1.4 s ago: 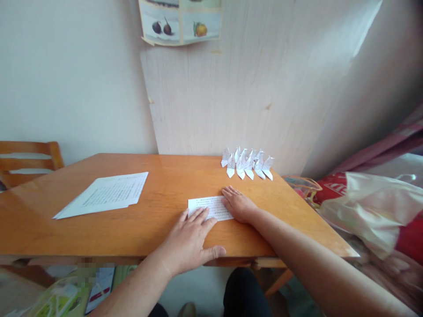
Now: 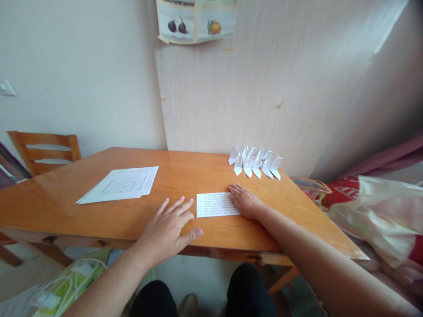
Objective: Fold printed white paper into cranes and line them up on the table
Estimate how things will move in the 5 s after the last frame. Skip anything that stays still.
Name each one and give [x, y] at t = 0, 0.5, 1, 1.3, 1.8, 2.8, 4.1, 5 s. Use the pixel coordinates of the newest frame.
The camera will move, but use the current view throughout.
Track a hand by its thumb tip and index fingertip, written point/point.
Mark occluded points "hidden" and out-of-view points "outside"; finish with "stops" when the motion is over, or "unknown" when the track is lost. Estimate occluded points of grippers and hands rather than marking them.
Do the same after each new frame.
folded printed paper sheet: [219, 204] [219, 204] [220, 204] [220, 205] [221, 205] [217, 241] [219, 299] [220, 306]
left hand: [199, 233]/[196, 220] [185, 207]/[185, 205] [185, 208]/[185, 205] [195, 219]/[200, 207] [197, 225]/[202, 217] [197, 252]/[203, 252] [198, 289]/[197, 299] [200, 290]/[200, 294]
right hand: [230, 197]/[229, 188] [230, 196]/[229, 189] [231, 197]/[229, 189] [231, 196]/[228, 189] [233, 199]/[231, 189] [240, 253]/[232, 245] [240, 272]/[236, 273] [242, 287]/[237, 272]

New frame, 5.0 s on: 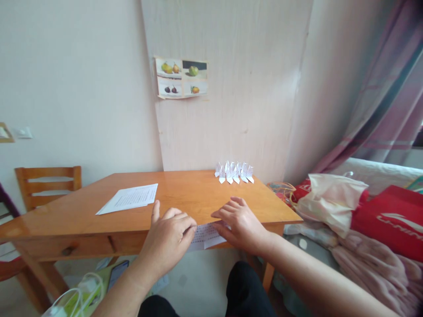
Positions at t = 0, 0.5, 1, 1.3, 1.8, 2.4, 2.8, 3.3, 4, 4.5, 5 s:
folded printed paper sheet: [206, 236] [211, 239] [206, 237] [206, 235] [210, 227] [191, 218] [194, 215] [198, 227] [205, 231] [194, 222] [196, 220]
left hand: [195, 228]/[196, 233] [204, 230]/[203, 237] [188, 234]/[187, 242] [181, 234]/[179, 242] [167, 231]/[167, 237] [201, 223]/[207, 220] [199, 223]/[204, 222] [191, 224]/[195, 220] [196, 227]/[201, 221] [188, 223]/[190, 214] [193, 226]/[198, 221]
right hand: [217, 226]/[215, 221] [213, 230]/[215, 232] [217, 229]/[222, 231] [222, 224]/[224, 227] [228, 214]/[231, 219] [212, 227]/[214, 231] [205, 240]/[205, 241] [210, 238]/[208, 233] [217, 222]/[220, 230] [217, 230]/[210, 238] [207, 239]/[209, 249]

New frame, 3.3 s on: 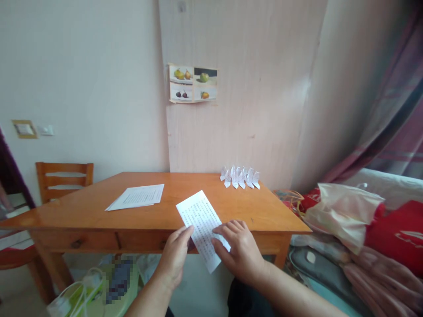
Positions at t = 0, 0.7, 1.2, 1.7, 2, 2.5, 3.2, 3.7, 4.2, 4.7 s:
folded printed paper sheet: [204, 230] [210, 234] [199, 224] [201, 223] [201, 226] [207, 212] [203, 201] [200, 197] stops
left hand: [196, 227]/[200, 223] [201, 229]/[206, 224] [193, 225]/[195, 216] [198, 228]/[203, 223] [187, 222]/[188, 218] [199, 211]/[196, 206] [194, 195]/[189, 190] [223, 189]/[221, 187] [228, 197]/[226, 197] [228, 197]/[226, 198]
right hand: [215, 242]/[213, 237] [222, 227]/[225, 235] [222, 234]/[214, 242] [212, 243]/[213, 253] [213, 247]/[216, 257] [223, 225]/[220, 233] [251, 208]/[249, 209] [248, 213]/[245, 210] [247, 213]/[241, 210] [235, 192]/[232, 194]

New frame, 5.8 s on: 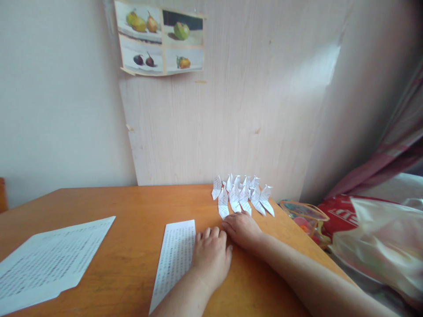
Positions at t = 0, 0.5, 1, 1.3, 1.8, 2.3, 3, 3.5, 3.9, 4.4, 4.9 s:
white paper crane: [223, 204] [221, 207] [217, 211] [217, 211] [217, 211] [212, 211] [198, 211] [198, 212] [184, 213] stops
white paper crane: [235, 200] [235, 200] [235, 200] [234, 199] [230, 204] [223, 209] [209, 210] [209, 211] [195, 211] stops
white paper crane: [245, 199] [245, 199] [245, 199] [245, 197] [241, 203] [233, 206] [220, 209] [220, 211] [207, 211] stops
left hand: [230, 247]/[226, 245] [228, 245]/[226, 241] [227, 244]/[224, 231] [228, 244]/[224, 234] [227, 242]/[222, 235] [226, 242]/[221, 237] [216, 242]/[213, 236] [234, 247]/[226, 227] [231, 245]/[219, 227] [230, 244]/[216, 227] [230, 243]/[214, 226]
right hand: [224, 223]/[229, 230] [224, 225]/[228, 233] [228, 216]/[227, 216] [231, 217]/[234, 214] [227, 224]/[233, 227] [222, 235]/[225, 238] [215, 235]/[215, 238] [230, 205]/[227, 201] [231, 197]/[232, 197] [229, 197]/[230, 200] [226, 206]/[230, 209]

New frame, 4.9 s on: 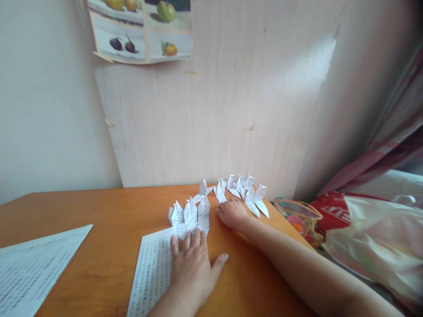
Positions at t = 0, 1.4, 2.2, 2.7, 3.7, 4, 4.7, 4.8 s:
white paper crane: [251, 201] [251, 201] [251, 201] [251, 196] [236, 209] [236, 214] [231, 217] [230, 219]
white paper crane: [221, 191] [208, 209] stops
right hand: [218, 208]/[223, 212] [220, 195]/[225, 196] [219, 198]/[226, 199] [227, 200]/[230, 200] [239, 235]/[240, 236] [248, 216]/[245, 213] [238, 213]/[237, 211] [236, 213]/[239, 216]

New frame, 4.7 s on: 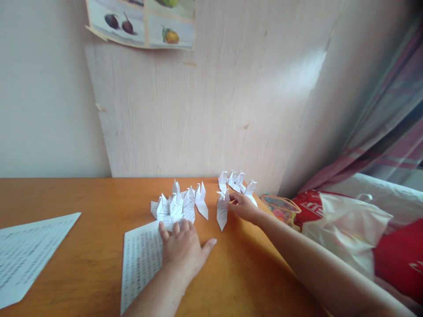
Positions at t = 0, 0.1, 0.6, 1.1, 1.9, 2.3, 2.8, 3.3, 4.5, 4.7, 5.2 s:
white paper crane: [223, 208] [222, 209] [225, 211] [227, 212] [218, 199] [216, 197] [213, 184] stops
right hand: [229, 205]/[228, 203] [227, 204]/[230, 208] [233, 198]/[234, 201] [242, 221]/[234, 218] [225, 211]/[223, 212] [221, 215]/[221, 218] [210, 200]/[213, 199] [210, 197]/[213, 194] stops

